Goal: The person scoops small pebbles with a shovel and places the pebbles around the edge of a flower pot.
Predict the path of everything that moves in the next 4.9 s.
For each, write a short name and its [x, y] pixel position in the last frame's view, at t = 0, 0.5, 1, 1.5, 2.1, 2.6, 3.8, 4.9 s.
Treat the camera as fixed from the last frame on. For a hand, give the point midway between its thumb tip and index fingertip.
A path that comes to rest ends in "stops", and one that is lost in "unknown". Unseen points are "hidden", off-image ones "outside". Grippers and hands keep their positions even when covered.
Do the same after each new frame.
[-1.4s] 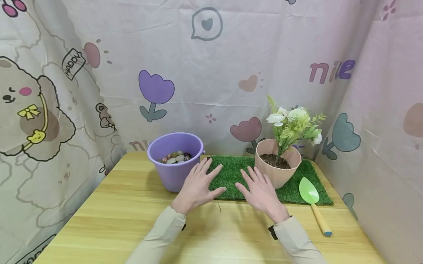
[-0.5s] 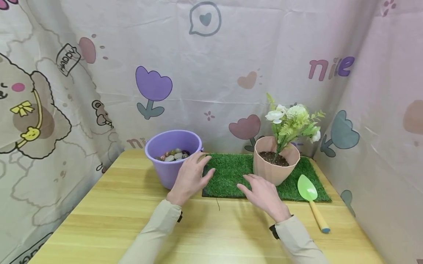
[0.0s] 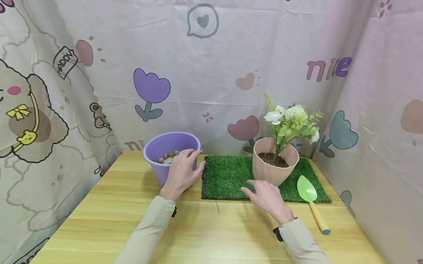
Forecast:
purple plastic bucket: [171, 160] [171, 160] [171, 160] [171, 160] [171, 160] [174, 161] [172, 173] [173, 178]
left hand: [198, 158] [190, 153] [188, 154] [170, 150] [145, 146] [141, 148] [139, 159] [141, 163]
right hand: [241, 186] [257, 190] [275, 198] unknown

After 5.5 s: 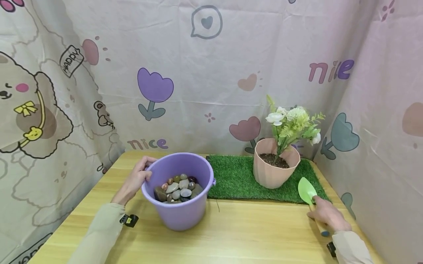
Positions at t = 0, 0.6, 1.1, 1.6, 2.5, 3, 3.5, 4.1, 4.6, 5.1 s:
purple plastic bucket: [179, 190] [195, 196] [206, 199] [217, 200] [226, 200] stops
green shovel with yellow handle: [311, 202] [312, 203] [314, 201] [318, 197] [322, 179] [309, 173] [283, 169] [258, 167] [241, 173] [237, 182]
left hand: [148, 172] [166, 171] [177, 175] [186, 174] [196, 171] stops
right hand: [309, 208] [314, 217] [314, 212] [318, 207] [322, 187] [309, 180] [285, 178] [261, 173] [245, 180] [240, 187]

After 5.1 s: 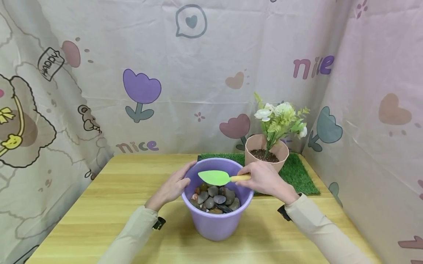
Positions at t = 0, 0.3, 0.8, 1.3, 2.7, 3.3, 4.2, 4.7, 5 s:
green shovel with yellow handle: [229, 179] [227, 177] [226, 179] [223, 182] [223, 180] [224, 177] [226, 174] [234, 172] [238, 173]
pair of small pebbles, amber and grey: [200, 187] [200, 187] [200, 187] [210, 186] [209, 184] [204, 179] [206, 172] [215, 170] [219, 170]
right hand: [232, 184] [229, 181] [230, 182] [228, 180] [224, 179] [226, 176] [229, 177] [237, 176] [241, 176]

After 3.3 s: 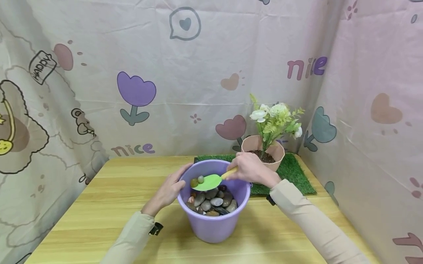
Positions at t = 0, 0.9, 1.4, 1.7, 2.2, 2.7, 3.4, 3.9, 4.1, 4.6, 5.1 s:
green shovel with yellow handle: [220, 178] [222, 176] [230, 174] [234, 175] [235, 175] [237, 173] [249, 161] [262, 152] [265, 151] [269, 151] [269, 153]
pair of small pebbles, amber and grey: [198, 181] [198, 174] [207, 172] [211, 173] [215, 171] [217, 171] [229, 156] [245, 147] [249, 145] [255, 146] [258, 149]
right hand: [222, 177] [225, 178] [233, 178] [237, 177] [240, 178] [242, 176] [254, 165] [266, 156] [270, 154] [270, 154] [274, 158]

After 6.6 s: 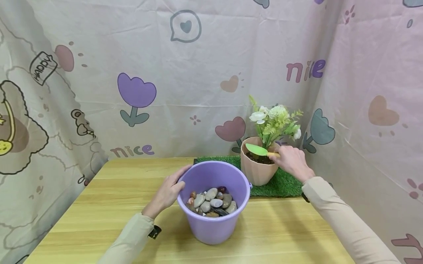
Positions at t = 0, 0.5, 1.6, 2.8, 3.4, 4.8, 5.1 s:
green shovel with yellow handle: [266, 153] [264, 150] [248, 152] [220, 179] [221, 190] [218, 180] [218, 179]
pair of small reddish-brown pebbles: [192, 198] [192, 198] [192, 198] [192, 198] [192, 198] [195, 187] [194, 184]
right hand: [270, 159] [267, 156] [252, 159] [226, 181] [224, 190] [219, 180] [220, 178]

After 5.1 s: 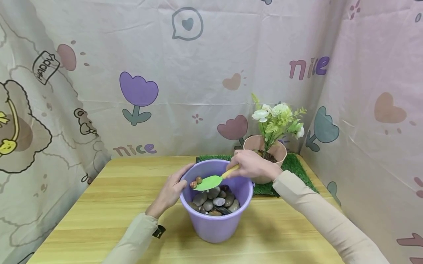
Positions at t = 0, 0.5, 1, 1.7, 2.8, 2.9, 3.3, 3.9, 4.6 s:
green shovel with yellow handle: [221, 178] [222, 173] [225, 169] [227, 169] [232, 172] [232, 172] [236, 172] [240, 170] [247, 165]
pair of small reddish-brown pebbles: [196, 183] [196, 175] [200, 170] [203, 170] [214, 172] [214, 172] [217, 172] [220, 168] [227, 161]
right hand: [222, 177] [225, 173] [228, 169] [230, 169] [237, 174] [237, 174] [240, 175] [245, 172] [252, 166]

